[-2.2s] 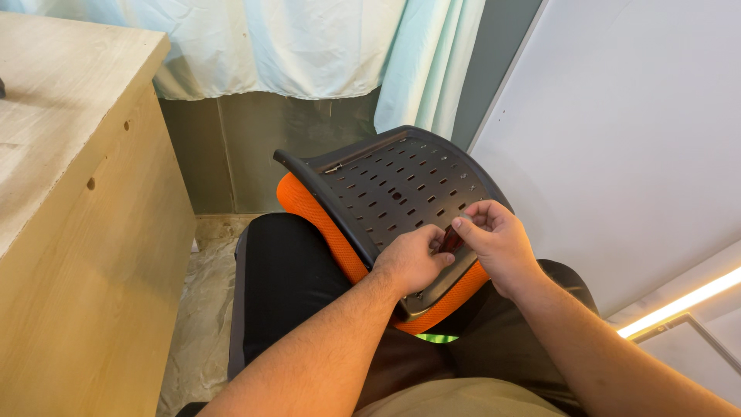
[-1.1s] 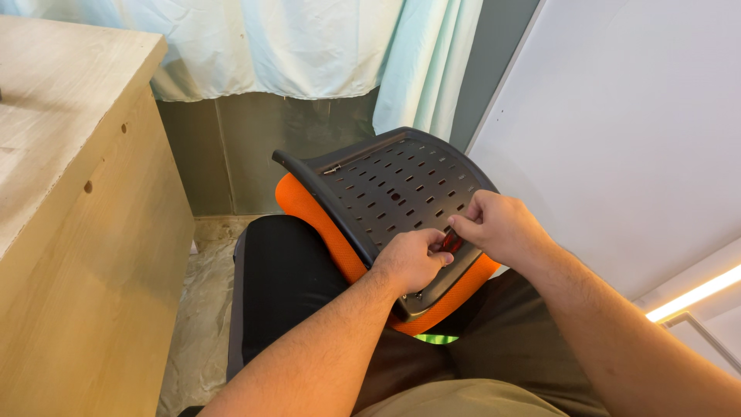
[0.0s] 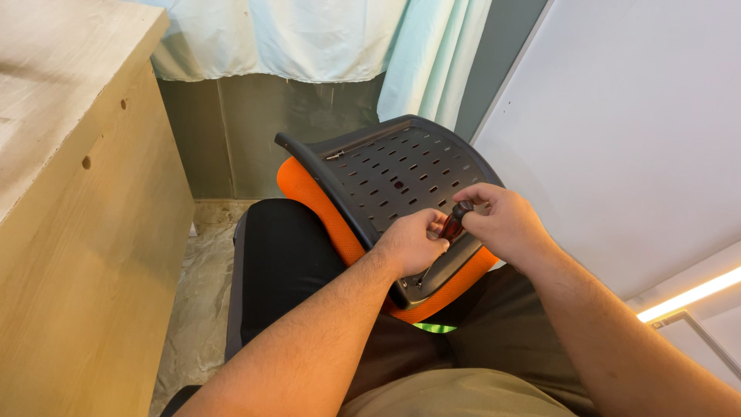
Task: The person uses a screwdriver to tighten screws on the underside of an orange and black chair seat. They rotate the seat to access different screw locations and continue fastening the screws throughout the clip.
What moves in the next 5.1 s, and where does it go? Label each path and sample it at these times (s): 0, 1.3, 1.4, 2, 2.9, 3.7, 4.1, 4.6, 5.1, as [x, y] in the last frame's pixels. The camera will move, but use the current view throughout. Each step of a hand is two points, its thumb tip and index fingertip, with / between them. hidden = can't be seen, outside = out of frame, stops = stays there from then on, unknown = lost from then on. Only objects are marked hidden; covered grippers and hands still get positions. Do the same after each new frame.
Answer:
left hand: [447, 244]/[448, 226] [451, 248]/[444, 224] [451, 250]/[442, 228] [449, 240]/[444, 225] [453, 247]/[445, 230] [446, 242]/[446, 233] [454, 259]/[443, 240] [454, 261]/[444, 234] [425, 260]/[430, 252]
right hand: [467, 215]/[464, 202] [458, 209]/[452, 198] [455, 209]/[457, 201] [467, 206]/[456, 197] [459, 210]/[457, 200] [456, 216]/[452, 190] [452, 218]/[476, 219] [458, 221]/[459, 216] [451, 233]/[457, 211]

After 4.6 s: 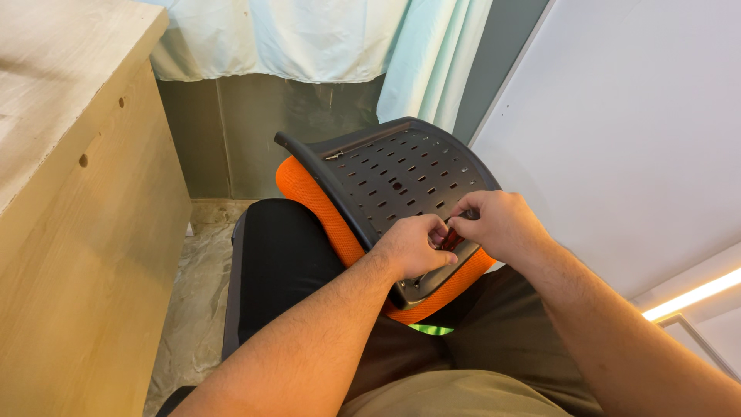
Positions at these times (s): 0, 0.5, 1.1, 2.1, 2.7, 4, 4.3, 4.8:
red and black screwdriver: [450, 239] [451, 241] [469, 224] [461, 229] [450, 231] [464, 231] [460, 233] [459, 236]
left hand: [453, 264]/[443, 236] [423, 262]/[428, 254] [410, 281]/[409, 283] [410, 274]/[408, 273] [404, 273]/[402, 277] [406, 273]/[411, 277] [424, 265]/[429, 268] [418, 246]/[425, 259]
right hand: [457, 223]/[458, 219] [449, 235]/[456, 214] [472, 210]/[498, 182] [465, 227]/[477, 192] [465, 212]/[459, 187] [467, 229]/[484, 190] [466, 233]/[486, 190] [459, 228]/[483, 194]

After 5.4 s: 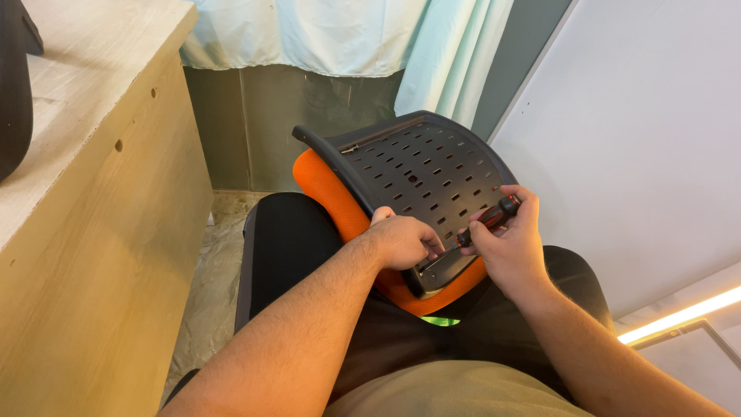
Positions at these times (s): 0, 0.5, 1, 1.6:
red and black screwdriver: [476, 228] [464, 223] [460, 221] [454, 222]
left hand: [415, 246]/[439, 256] [439, 255]/[436, 258] [445, 263]/[431, 257] [435, 261]/[429, 256]
right hand: [476, 222]/[500, 192] [467, 229]/[479, 182] [486, 201]/[478, 176] [475, 190]/[464, 172]

